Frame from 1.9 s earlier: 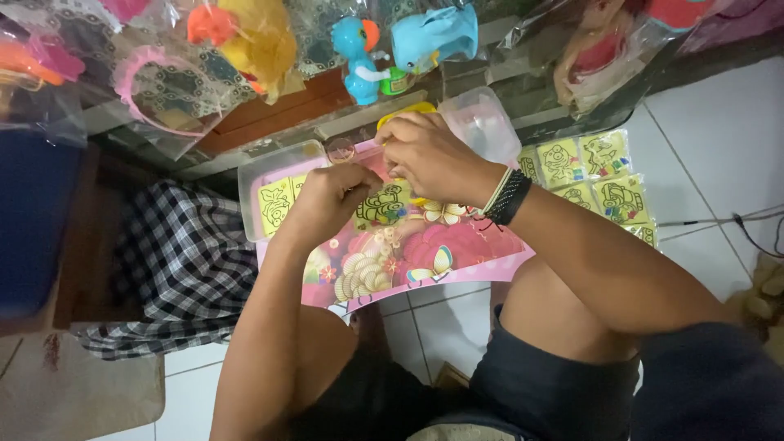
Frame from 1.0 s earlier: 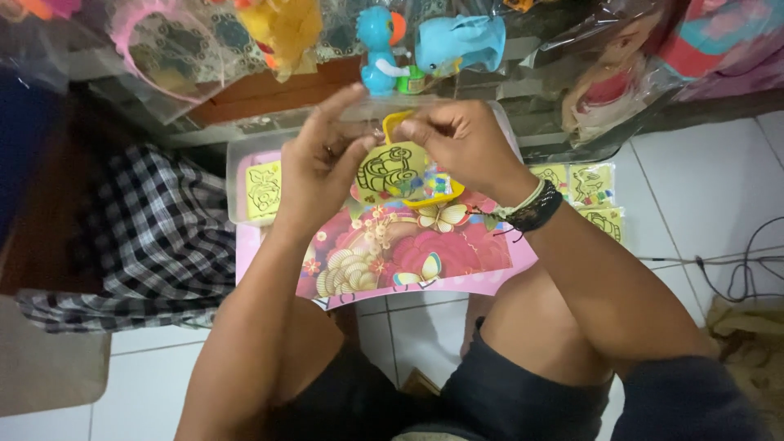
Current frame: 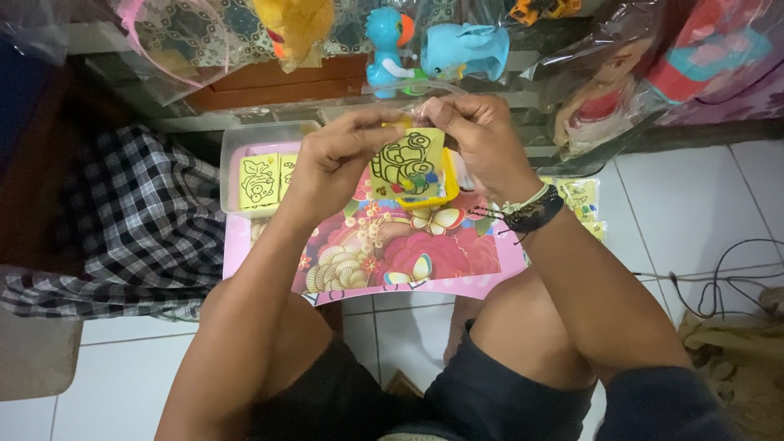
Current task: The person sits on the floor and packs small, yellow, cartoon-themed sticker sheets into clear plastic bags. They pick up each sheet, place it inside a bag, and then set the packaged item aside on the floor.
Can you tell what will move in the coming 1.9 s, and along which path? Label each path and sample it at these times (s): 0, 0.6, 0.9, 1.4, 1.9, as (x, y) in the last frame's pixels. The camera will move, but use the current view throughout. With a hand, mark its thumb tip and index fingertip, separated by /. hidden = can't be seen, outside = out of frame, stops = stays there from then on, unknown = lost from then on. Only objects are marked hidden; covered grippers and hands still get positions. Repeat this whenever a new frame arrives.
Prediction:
bagged yellow car sticker sheet: (407, 163) (390, 156) (390, 156) (382, 148) (379, 154)
left hand: (386, 144)/(408, 133) (372, 139)/(376, 110) (371, 144)/(378, 116) (367, 141)/(372, 119) (368, 138)/(344, 140)
right hand: (429, 102)/(418, 117) (414, 124)/(409, 108) (408, 128)/(404, 108) (405, 130)/(401, 114) (398, 128)/(402, 127)

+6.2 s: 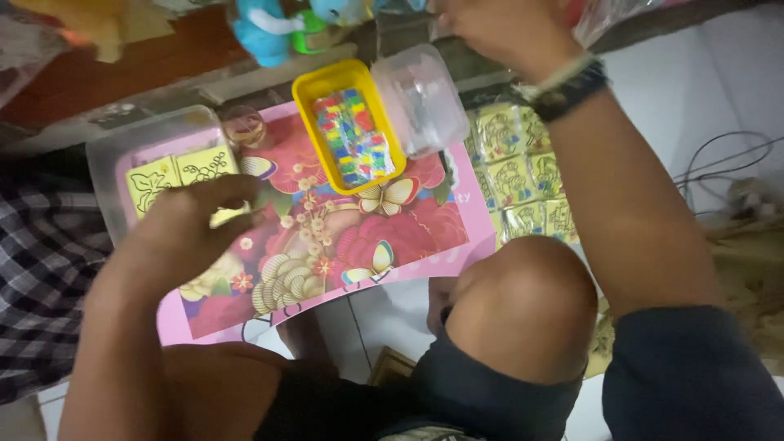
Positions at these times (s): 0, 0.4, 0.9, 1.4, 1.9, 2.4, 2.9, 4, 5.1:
clear plastic bag: hidden hidden (412, 94) (318, 128) (266, 169) (263, 150) (256, 140) (220, 134) (26, 176)
left hand: (259, 220)/(262, 195) (243, 243)/(248, 190) (214, 248)/(216, 201) (250, 206)/(165, 100) (265, 186)/(275, 155) (263, 170)/(254, 184) (237, 145)/(221, 148) (229, 161)/(194, 121) (9, 228)/(26, 220)
right hand: (453, 30)/(443, 35) (398, 91)/(419, 100) (406, 71)/(415, 81) (296, 96)/(308, 97) (251, 116)/(259, 122) (261, 140)/(249, 103) (272, 161)/(245, 123) (265, 163)/(258, 152) (196, 164)/(181, 154)

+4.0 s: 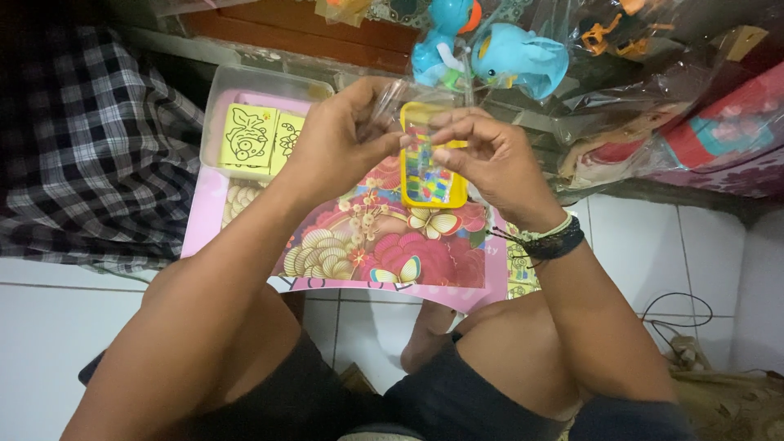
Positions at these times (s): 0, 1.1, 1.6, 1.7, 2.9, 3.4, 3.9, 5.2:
clear plastic bag: (416, 120) (235, 77) (195, 64) (199, 67) (368, 168) (389, 187) (387, 185) (390, 178)
yellow fish sticker sheet: (249, 136) (249, 136) (249, 136) (249, 136) (446, 101) (455, 121) (424, 136) (385, 189)
left hand: (409, 140)/(404, 102) (187, 107)/(205, 107) (149, 106)/(154, 96) (168, 109)/(144, 99) (362, 151)/(368, 158) (370, 155)/(412, 109) (390, 157)/(396, 109) (378, 174)/(406, 140)
right hand: (434, 154)/(433, 144) (322, 132)/(311, 119) (258, 150)/(251, 96) (266, 143)/(254, 98) (475, 107)/(481, 112) (482, 122)/(488, 129) (447, 135)/(459, 145) (406, 162)/(420, 157)

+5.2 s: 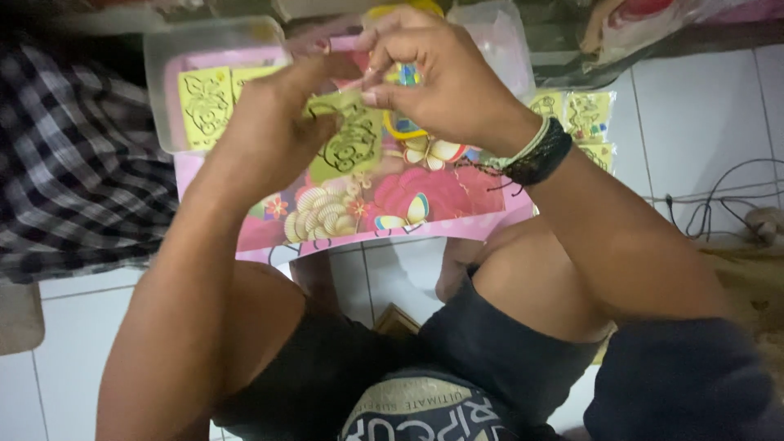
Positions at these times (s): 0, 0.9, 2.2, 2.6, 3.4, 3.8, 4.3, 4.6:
clear plastic bag: (347, 123) (313, 100) (342, 138) (358, 148) (351, 124) (341, 116) (204, 10) (132, 5)
yellow fish sticker sheet: (345, 137) (313, 123) (340, 158) (355, 166) (349, 140) (340, 127) (198, 29) (120, 25)
strip of colorful packets: hidden hidden (384, 99) (384, 128) (382, 109) (368, 129) (228, 70) (162, 64)
left hand: (333, 121)/(351, 68) (308, 107)/(298, 48) (335, 140)/(335, 104) (352, 144)/(350, 118) (344, 117)/outside (336, 94)/(341, 57) (175, 15)/outside (105, 5)/outside
right hand: (361, 98)/(373, 87) (421, 93)/(419, 100) (394, 75)/(393, 73) (392, 101)/(390, 105) (372, 79)/(369, 79) (367, 72)/(358, 81) outside (318, 36)/(319, 39)

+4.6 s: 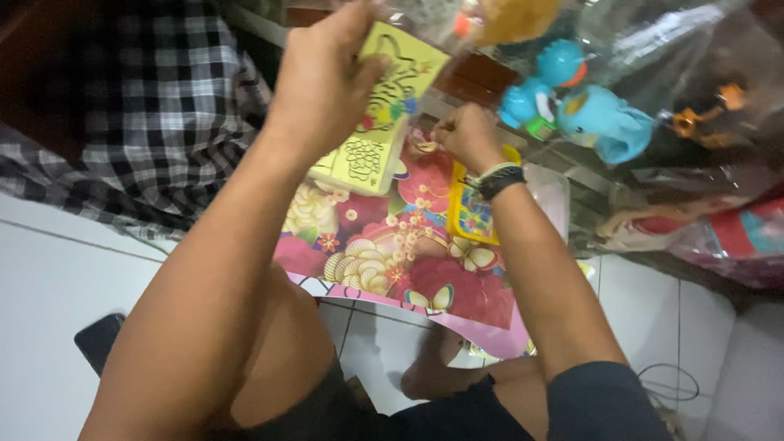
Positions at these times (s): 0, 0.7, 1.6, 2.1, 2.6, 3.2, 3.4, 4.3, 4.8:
clear plastic bag: (402, 71) (403, 46) (491, 182) (507, 191) (520, 206) (516, 207) (518, 209) (533, 194) (520, 211)
yellow fish sticker sheet: (394, 81) (398, 58) (484, 191) (499, 200) (496, 208) (498, 210) (513, 217) (521, 207) (514, 219)
strip of colorful packets: (388, 113) (386, 100) (476, 229) (488, 235) (483, 236) (484, 232) (497, 236) (515, 228) (516, 237)
wooden toothpick: hidden hidden (636, 183) (627, 195) (568, 201) (563, 200) (552, 203) hidden hidden
left hand: (380, 59)/(389, 24) (377, 52)/(373, 22) (481, 176)/(495, 151) (497, 188)/(513, 170) (490, 195)/(500, 178) (500, 200)/(507, 183) (505, 201)/(512, 183) (516, 182)/(500, 184) (524, 182)/(526, 183)
right hand: (437, 131)/(435, 133) (434, 126)/(441, 135) (641, 181)/(639, 180) (627, 195)/(632, 198) (564, 202)/(559, 211) (562, 198)/(571, 192) (553, 198)/(565, 201) (570, 194)/(585, 184) (553, 200)/(561, 199)

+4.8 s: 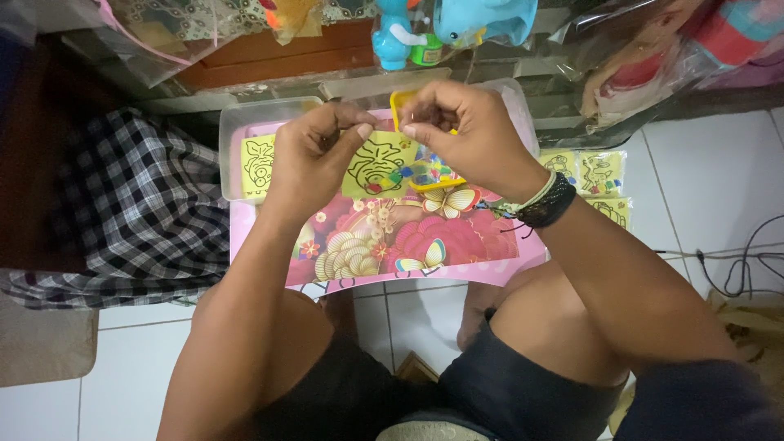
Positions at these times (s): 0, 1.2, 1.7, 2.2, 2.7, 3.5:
clear plastic bag: (380, 154) (384, 136) (371, 122) (378, 127) (370, 126) (371, 144)
yellow fish sticker sheet: (377, 164) (386, 155) (373, 142) (379, 146) (371, 143) (371, 148)
strip of colorful packets: (390, 179) (400, 174) (390, 161) (394, 161) (383, 159) (385, 161)
left hand: (367, 126)/(373, 126) (367, 128)/(374, 102) (351, 116)/(359, 95) (365, 129)/(366, 101) (353, 125)/(355, 99) (359, 138)/(360, 117)
right hand: (404, 128)/(406, 124) (422, 93)/(418, 104) (411, 117)/(397, 99) (407, 111)/(404, 91) (413, 112)/(410, 64) (399, 125)/(399, 115)

